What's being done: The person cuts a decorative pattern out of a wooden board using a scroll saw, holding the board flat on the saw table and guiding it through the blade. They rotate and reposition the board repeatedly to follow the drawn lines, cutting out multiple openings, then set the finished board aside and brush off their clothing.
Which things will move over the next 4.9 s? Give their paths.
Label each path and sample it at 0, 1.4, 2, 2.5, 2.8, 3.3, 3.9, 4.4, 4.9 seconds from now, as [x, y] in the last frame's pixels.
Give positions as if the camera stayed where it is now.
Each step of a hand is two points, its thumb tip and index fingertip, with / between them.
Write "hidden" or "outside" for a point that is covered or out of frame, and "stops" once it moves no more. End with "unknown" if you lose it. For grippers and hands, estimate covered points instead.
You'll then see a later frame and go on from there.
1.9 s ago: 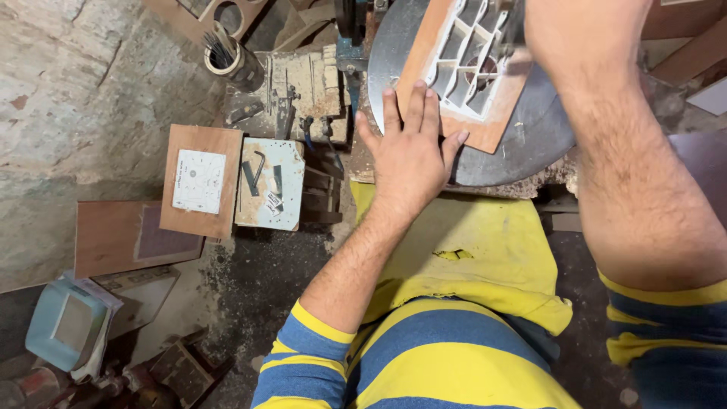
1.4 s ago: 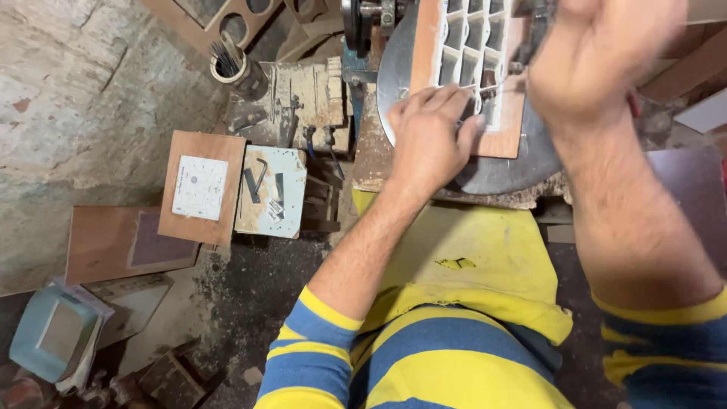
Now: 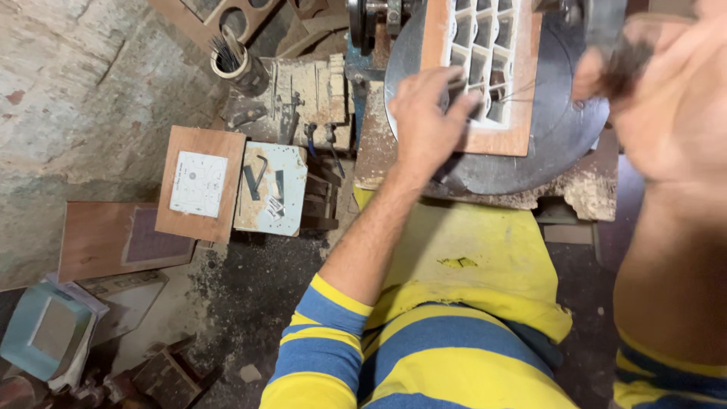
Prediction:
wooden board with lattice cutouts: [480, 59] [375, 153] [383, 189] [389, 192] [383, 196] stops
small white label block reading 'Cutting Digitize': [275, 208] [275, 208] [275, 208] [270, 208] [268, 209] [263, 209] [261, 207] [268, 196] [260, 195]
left hand: [479, 98]/[463, 69] [347, 244]/[345, 212] [298, 205]/[257, 203] [291, 195]/[277, 191] [288, 194]/[276, 192] [276, 204]/[255, 201] [274, 201]/[252, 203] [285, 192]/[259, 191] [275, 191]/[264, 185]
right hand: [721, 33]/[635, 32] [449, 222]/[433, 186] [441, 245]/[431, 216] [446, 242]/[439, 217] [441, 245]/[434, 218] [435, 248]/[427, 220] [444, 245]/[435, 219] [442, 245]/[433, 220] [438, 246]/[430, 222]

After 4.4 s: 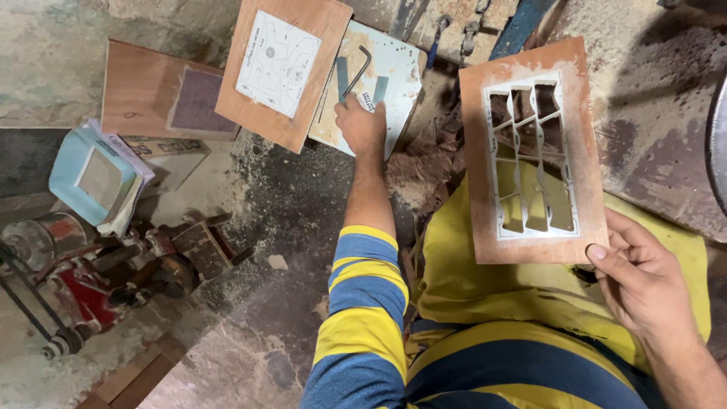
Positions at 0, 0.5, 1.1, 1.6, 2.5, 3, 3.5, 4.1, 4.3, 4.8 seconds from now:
wooden board with lattice cutouts: [530, 155] [527, 153] [558, 174] outside outside outside outside outside outside outside
small white label block reading 'Cutting Digitize': [368, 102] [359, 100] [403, 93] outside [692, 220] [663, 104] [659, 98] [643, 86] [659, 84] [651, 87]
small white label block reading 'green': hidden hidden [438, 97] hidden hidden [725, 240] stops
left hand: [382, 99]/[350, 88] [373, 95]/[360, 83] [431, 120]/[425, 60] outside [683, 236]/outside [677, 147]/[699, 67] [665, 135]/[703, 81] [617, 93]/[691, 75] [647, 81]/outside outside
right hand: [596, 250]/[588, 210] [589, 248]/[581, 209] [605, 276]/[592, 221] outside outside outside outside outside outside outside

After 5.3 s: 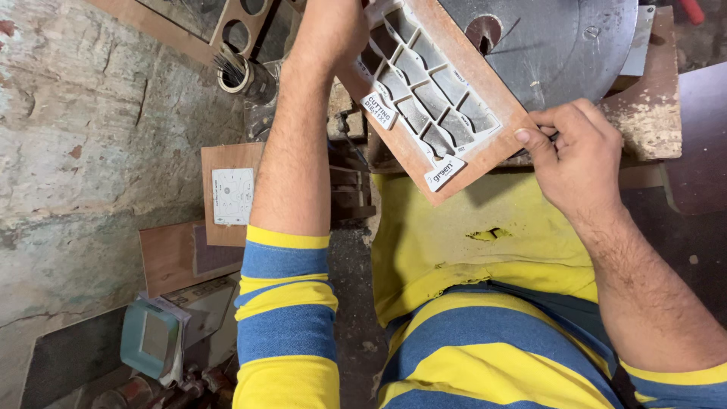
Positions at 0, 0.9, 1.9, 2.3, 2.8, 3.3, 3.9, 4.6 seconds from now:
wooden board with lattice cutouts: [423, 85] [430, 124] outside outside outside outside stops
small white label block reading 'Cutting Digitize': [379, 110] [390, 154] outside outside [719, 139] outside stops
small white label block reading 'green': [444, 173] [460, 216] outside [707, 206] [693, 194] [714, 197] stops
torn yellow cloth: [486, 234] [486, 234] [486, 234] [486, 234] [486, 234] [484, 239] [493, 245] [594, 207]
left hand: [367, 11]/outside [331, 73]/[341, 68] [443, 209]/[443, 199] [366, 268]/[362, 259] [396, 318]/[387, 287] [402, 317]/[392, 290] [381, 270]/[377, 265] [397, 227]/[405, 215]
right hand: [524, 132]/[537, 129] [534, 149]/[538, 152] outside outside outside [603, 264]/[605, 237] [611, 295]/[603, 278] [690, 236]/[688, 215]

